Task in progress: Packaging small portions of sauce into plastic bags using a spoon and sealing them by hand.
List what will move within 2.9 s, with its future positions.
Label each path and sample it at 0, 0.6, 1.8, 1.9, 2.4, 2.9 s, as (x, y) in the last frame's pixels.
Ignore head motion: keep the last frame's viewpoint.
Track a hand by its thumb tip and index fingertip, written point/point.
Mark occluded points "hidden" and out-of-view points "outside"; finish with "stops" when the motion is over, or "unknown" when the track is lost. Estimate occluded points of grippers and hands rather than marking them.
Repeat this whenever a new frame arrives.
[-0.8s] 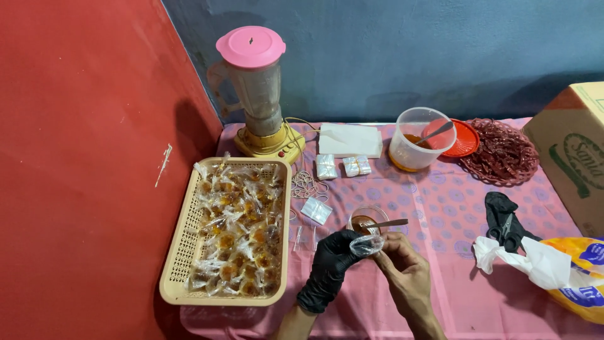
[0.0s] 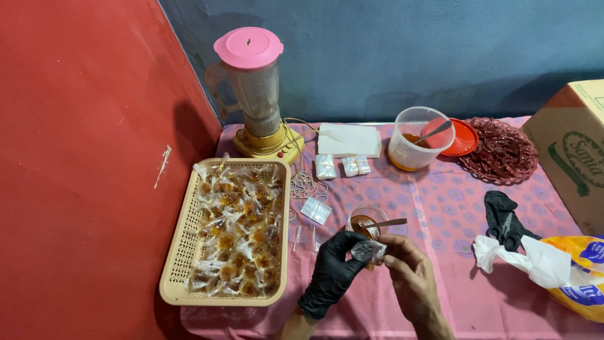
small clear plastic bag of sauce: (369, 253) (363, 262) (361, 255) (362, 255) (358, 259) (358, 261)
left hand: (372, 251)/(368, 244) (367, 260)/(369, 229) (368, 264)/(361, 236) (368, 264)/(361, 235) (363, 253)/(358, 254) (367, 257)/(360, 259)
right hand: (384, 252)/(378, 239) (374, 257)/(373, 236) (377, 251)/(370, 231) (375, 254)/(369, 232) (366, 262)/(365, 255) (366, 260)/(363, 254)

